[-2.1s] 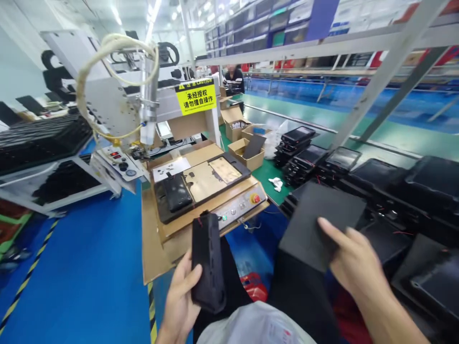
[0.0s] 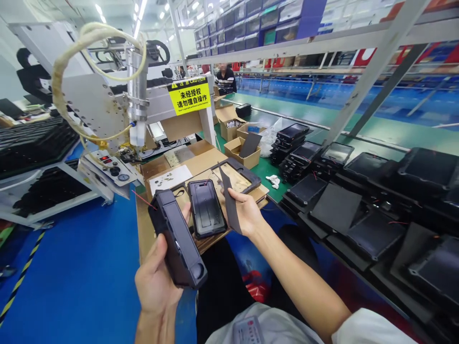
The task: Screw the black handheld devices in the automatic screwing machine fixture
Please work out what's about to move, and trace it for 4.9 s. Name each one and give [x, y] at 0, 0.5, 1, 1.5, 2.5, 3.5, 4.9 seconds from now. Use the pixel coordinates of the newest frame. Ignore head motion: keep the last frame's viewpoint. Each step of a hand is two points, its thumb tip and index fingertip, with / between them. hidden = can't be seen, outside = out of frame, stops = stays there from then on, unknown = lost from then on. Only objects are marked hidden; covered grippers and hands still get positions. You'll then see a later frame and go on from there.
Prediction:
black handheld device: [178, 239] [176, 193] [176, 191] [176, 191] [174, 193] [174, 188] [171, 193]
black handheld device: [207, 207] [256, 207] [277, 239] [278, 240] [275, 235] stops
dark gray foam sheet: [230, 201] [282, 203] [309, 236] [311, 240] [306, 236] stops
left hand: [164, 230]/[175, 210] [175, 187]/[165, 182] unknown
right hand: [227, 192]/[222, 192] [275, 195]/[275, 194] [295, 225]/[299, 221] [297, 230]/[299, 222] [296, 226]/[296, 220] [298, 226]/[296, 217] [300, 229]/[298, 219]

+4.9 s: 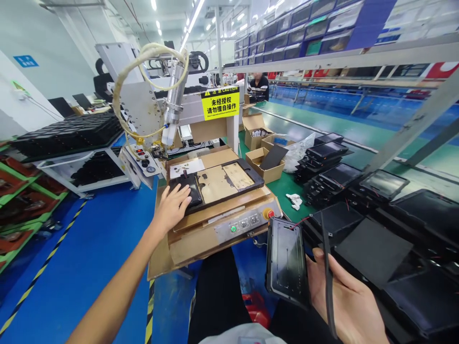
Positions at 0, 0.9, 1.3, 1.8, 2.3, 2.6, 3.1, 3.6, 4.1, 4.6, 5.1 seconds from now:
black handheld device: [187, 192] [209, 192] [209, 192] [209, 192] hidden hidden hidden hidden hidden hidden hidden
black handheld device: [288, 261] [297, 277] [318, 294] [318, 297] outside hidden hidden hidden hidden hidden hidden
dark gray foam sheet: [328, 272] [339, 296] [370, 322] [373, 330] outside hidden hidden hidden hidden hidden hidden
left hand: [189, 197]/[193, 189] [243, 252]/[242, 259] [249, 245]/[244, 253] [304, 277]/[312, 276] outside unknown
right hand: [317, 262]/[317, 250] [333, 275]/[334, 276] [362, 296]/[362, 297] [381, 307]/[348, 288] outside unknown

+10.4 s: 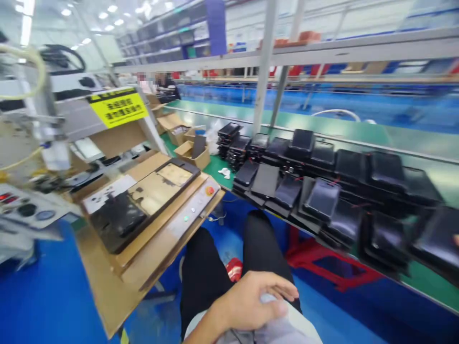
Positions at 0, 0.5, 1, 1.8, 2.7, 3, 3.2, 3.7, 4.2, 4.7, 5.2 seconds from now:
black handheld device: [123, 214] [123, 214] [123, 214] [114, 225] [159, 179] [182, 184] [196, 191] [205, 196] [210, 197] [203, 197] [204, 202]
black handheld device: hidden [246, 204] [201, 194] [60, 338] [121, 216] [117, 210] [115, 210] [118, 212] [119, 213] [118, 212] [124, 214]
dark gray foam sheet: hidden [250, 231] [261, 177] stops
left hand: [292, 313]/[301, 293] [247, 210]/[239, 198] [199, 198]/[192, 189] [30, 329]/[22, 311] [110, 206]/[95, 196] [110, 203]/[94, 193] [109, 202]/[95, 192] [110, 207]/[104, 195] [113, 206]/[99, 194] [117, 199]/[116, 189] [131, 198]/[121, 192]

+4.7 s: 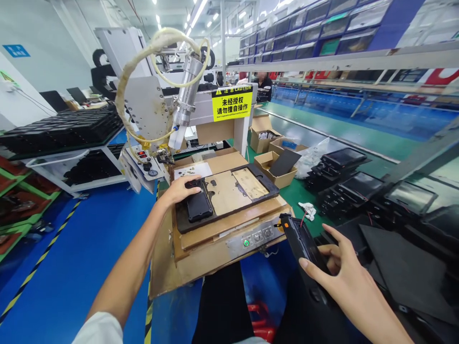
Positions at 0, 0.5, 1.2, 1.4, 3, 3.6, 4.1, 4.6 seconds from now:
black handheld device: [305, 254] [305, 264] [314, 292] [330, 304] outside hidden hidden hidden
dark gray foam sheet: [409, 269] [409, 269] [409, 269] [409, 269] [409, 269] [426, 276] [399, 247] outside
left hand: [201, 188]/[202, 177] [212, 193]/[205, 181] [207, 198]/[201, 187] [210, 213]/[203, 195] unknown
right hand: [304, 253]/[324, 226] [302, 259]/[320, 230] [308, 291]/[321, 250] [317, 307]/[328, 261] outside/[395, 329] unknown

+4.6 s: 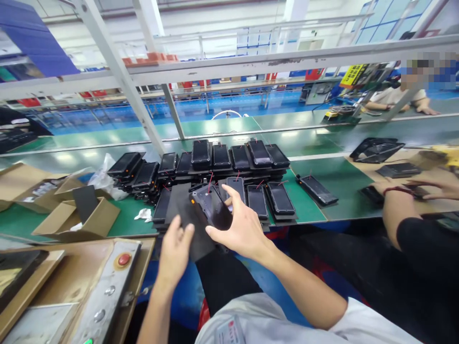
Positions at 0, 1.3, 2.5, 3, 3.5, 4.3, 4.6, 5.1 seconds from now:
black handheld device: [212, 209] [246, 249] [310, 192] [315, 181] [313, 183] [310, 187] stops
dark gray foam sheet: [188, 220] [220, 237] [299, 198] [304, 187] [304, 189] hidden hidden hidden
black handheld device with foam sheet: [280, 200] [280, 200] [280, 200] [280, 200] [280, 200] [279, 198] [279, 197] [268, 243]
left hand: [192, 221]/[185, 211] [223, 244]/[225, 230] unknown
right hand: [210, 228]/[223, 185] [258, 248]/[242, 248] [317, 188]/[313, 195] [319, 179]/[316, 185] [318, 180]/[320, 184] [277, 195]/[286, 195] [272, 194]/[279, 197] [262, 235]/[257, 210]

